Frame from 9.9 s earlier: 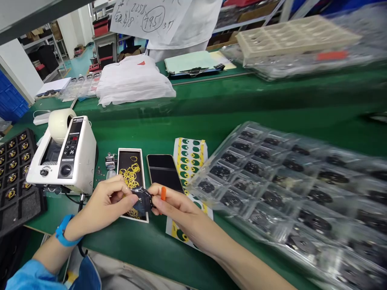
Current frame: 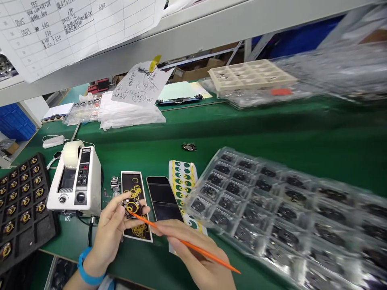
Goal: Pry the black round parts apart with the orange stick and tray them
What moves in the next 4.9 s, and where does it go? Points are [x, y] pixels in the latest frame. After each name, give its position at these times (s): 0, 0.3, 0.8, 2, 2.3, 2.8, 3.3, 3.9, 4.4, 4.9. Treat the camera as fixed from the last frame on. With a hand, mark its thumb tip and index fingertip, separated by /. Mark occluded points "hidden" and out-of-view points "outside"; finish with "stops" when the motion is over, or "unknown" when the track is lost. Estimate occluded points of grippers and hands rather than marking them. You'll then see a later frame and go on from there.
orange stick: [184, 242] [157, 252] [170, 279] [166, 273] [167, 266] [158, 271] [196, 278] [164, 278] [160, 268] [157, 233]
black round part with yellow ring: [132, 208] [130, 215] [131, 232] [146, 247] [142, 245] [142, 247] [135, 250] [140, 250] [142, 250] [121, 235]
left hand: [125, 205]/[131, 195] [122, 212]/[128, 199] [126, 233]/[129, 214] [140, 241]/[144, 230] [145, 244]/[142, 231] [147, 249]/[143, 233] [144, 246]/[137, 246] [143, 257]/[143, 236] [145, 259]/[147, 236] [124, 242]/[120, 224]
right hand: [169, 234]/[154, 231] [169, 266]/[146, 257] outside/[159, 280] [169, 278]/[155, 273] [179, 279]/[162, 279] [163, 277]/[148, 273] outside/[187, 274] [151, 250]/[146, 249] [149, 248]/[147, 256] [158, 228]/[147, 226]

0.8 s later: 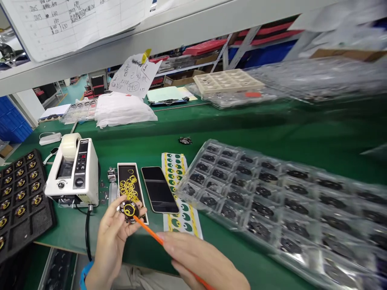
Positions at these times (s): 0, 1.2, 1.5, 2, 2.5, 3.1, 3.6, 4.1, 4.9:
orange stick: [166, 246] [162, 247] [163, 242] [154, 247] [189, 247] [160, 251] [157, 244] [153, 216] [297, 189]
black round part with yellow ring: [129, 210] [143, 226] [139, 225] [139, 227] [133, 231] [138, 230] [139, 231] [119, 219] [115, 210]
left hand: [124, 210]/[126, 195] [137, 220]/[141, 212] [142, 222]/[139, 214] [144, 226]/[140, 215] [141, 225]/[135, 228] [140, 238]/[140, 219] [142, 240]/[143, 218] [121, 226]/[118, 210] [117, 213]/[115, 202]
right hand: [171, 258]/[156, 245] [165, 252]/[152, 248] [174, 252]/[159, 253] [160, 253]/[145, 250] [200, 268]/[181, 243] [148, 229]/[143, 228] [146, 228]/[144, 234] [154, 211]/[143, 211] [282, 185]/[287, 192]

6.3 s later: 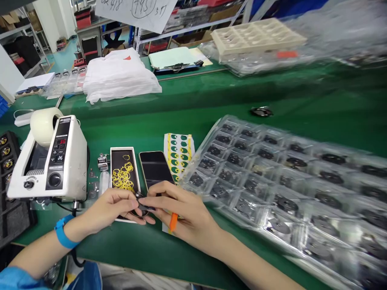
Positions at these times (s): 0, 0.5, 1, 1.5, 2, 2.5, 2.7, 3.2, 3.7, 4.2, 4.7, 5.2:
orange stick: [174, 222] [174, 190] [172, 193] [159, 198] [158, 195] [171, 221] [169, 216] [167, 217] [165, 215] [167, 226] [174, 234] [173, 220]
black round part with yellow ring: [140, 205] [139, 194] [140, 195] [137, 195] [138, 197] [137, 199] [139, 201] [137, 202] [137, 202] [137, 200] [132, 206] [134, 202]
black round cover: [146, 206] [144, 196] [145, 197] [142, 194] [143, 195] [150, 199] [140, 195] [139, 196] [139, 197] hidden hidden hidden
left hand: [146, 200]/[138, 213] [147, 207]/[146, 181] [143, 207]/[146, 184] [146, 195]/[143, 188] [142, 197]/[145, 192] [148, 202]/[136, 200] [150, 201]/[142, 193] [142, 204]/[144, 192] [137, 203]/[143, 193] [142, 199]/[133, 197] [142, 210]/[132, 206] [149, 204]/[133, 209]
right hand: [152, 201]/[137, 207] [147, 192]/[155, 204] [145, 192]/[148, 202] [146, 193]/[147, 201] [146, 191]/[152, 204] [148, 206]/[142, 204] [148, 198]/[144, 198] [148, 204]/[143, 201] [145, 202]/[142, 200] [149, 200]/[148, 200] [148, 208]/[149, 219] [148, 203]/[163, 226]

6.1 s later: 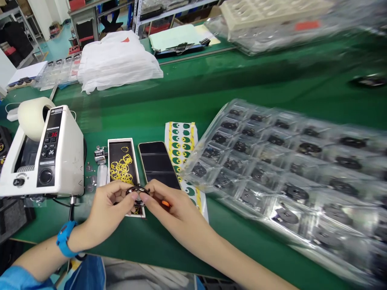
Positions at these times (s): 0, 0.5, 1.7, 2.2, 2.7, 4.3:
orange stick: [165, 204] [167, 206] hidden hidden [172, 196] [170, 198]
black round part with yellow ring: [137, 195] [138, 200] hidden hidden [142, 200] [147, 203]
left hand: [142, 193]/[138, 196] [141, 196]/[134, 205] [38, 206]/[51, 210] [60, 222]/[63, 241] [141, 207]/[132, 221] [144, 204]/[152, 201]

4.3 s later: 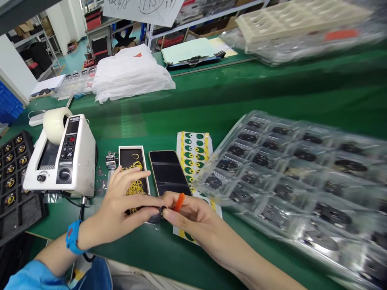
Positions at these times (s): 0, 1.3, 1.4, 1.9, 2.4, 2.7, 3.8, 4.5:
orange stick: [180, 202] [156, 109] [152, 108] [165, 180] [192, 180] [218, 184] [164, 226] [173, 219]
black round part with yellow ring: [157, 213] [155, 124] stops
black round part with yellow ring: hidden hidden hidden outside [74, 241] [132, 186] [127, 179] [133, 185]
left hand: [154, 207]/[162, 206] outside outside outside [59, 232]/[69, 212] [129, 179]/[135, 176] [126, 179]/[127, 167] [133, 186]/[132, 172]
right hand: [161, 207]/[164, 218] [147, 118]/[154, 120] [141, 119]/[148, 116] [158, 183]/[159, 185] [176, 172]/[165, 179] [233, 166]/[181, 167] [166, 225]/[146, 221] [157, 203]/[146, 202]

